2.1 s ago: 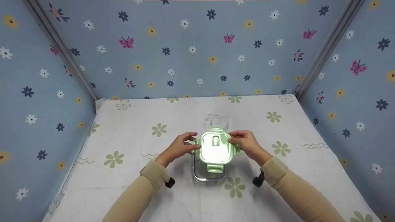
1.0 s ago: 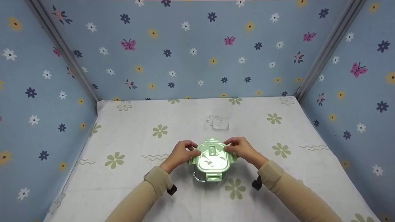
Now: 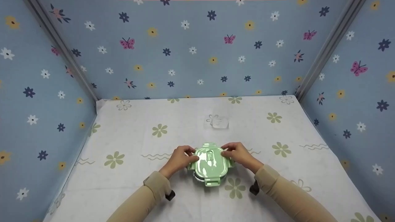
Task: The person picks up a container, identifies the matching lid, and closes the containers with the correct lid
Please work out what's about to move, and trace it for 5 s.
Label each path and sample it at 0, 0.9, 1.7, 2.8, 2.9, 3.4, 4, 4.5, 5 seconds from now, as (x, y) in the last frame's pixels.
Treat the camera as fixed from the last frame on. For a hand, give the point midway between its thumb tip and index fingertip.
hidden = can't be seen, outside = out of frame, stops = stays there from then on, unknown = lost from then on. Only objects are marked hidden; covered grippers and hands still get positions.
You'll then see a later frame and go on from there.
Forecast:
left hand: (193, 153) (193, 154) (197, 149) stops
right hand: (217, 149) (216, 150) (215, 150) (212, 150) (212, 150) (214, 150) (219, 154) (221, 159) (221, 160)

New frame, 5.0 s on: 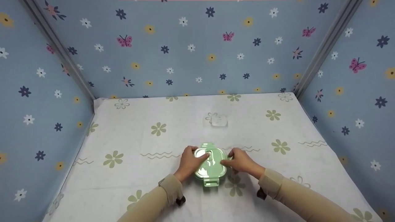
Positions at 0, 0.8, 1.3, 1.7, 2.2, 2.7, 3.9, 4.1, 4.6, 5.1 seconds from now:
right hand: (221, 158) (220, 158) (219, 159) (220, 159) (219, 159) (219, 158) (218, 158) (213, 154) (207, 153) (205, 153)

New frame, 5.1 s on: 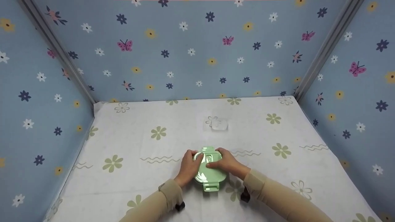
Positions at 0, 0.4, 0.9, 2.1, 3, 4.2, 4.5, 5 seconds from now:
left hand: (196, 151) (196, 150) (195, 152) (189, 162) (190, 164) stops

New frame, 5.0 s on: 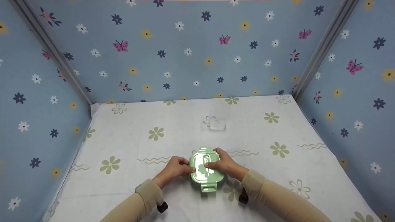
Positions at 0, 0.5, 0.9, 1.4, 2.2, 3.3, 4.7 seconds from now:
green plastic lid with clip flaps: (207, 168) (208, 168) (207, 168) (208, 168) (208, 168) (204, 164) (199, 158)
square clear glass container: (207, 173) (208, 172) (207, 172) (208, 173) (208, 172) (204, 169) (199, 163)
left hand: (189, 165) (189, 165) (190, 165) (190, 163) (190, 165) (186, 162) (182, 145)
right hand: (203, 157) (203, 156) (204, 156) (209, 153) (209, 152) (209, 151) (210, 157)

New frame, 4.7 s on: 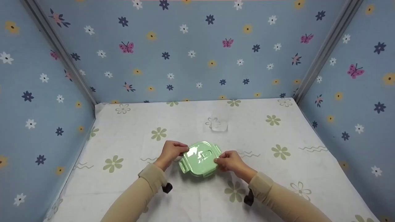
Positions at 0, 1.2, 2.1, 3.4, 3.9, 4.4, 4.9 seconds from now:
right hand: (212, 158) (215, 153) (205, 147) (213, 151) stops

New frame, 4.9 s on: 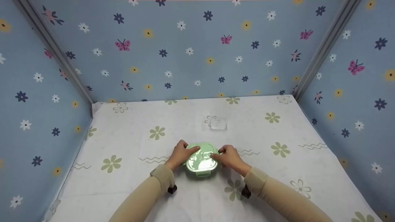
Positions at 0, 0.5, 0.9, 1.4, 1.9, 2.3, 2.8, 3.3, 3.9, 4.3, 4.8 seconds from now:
right hand: (210, 152) (210, 153) (210, 153) (210, 152) (210, 152) (210, 152) (209, 152) (210, 152) (209, 152) (207, 145) (203, 142)

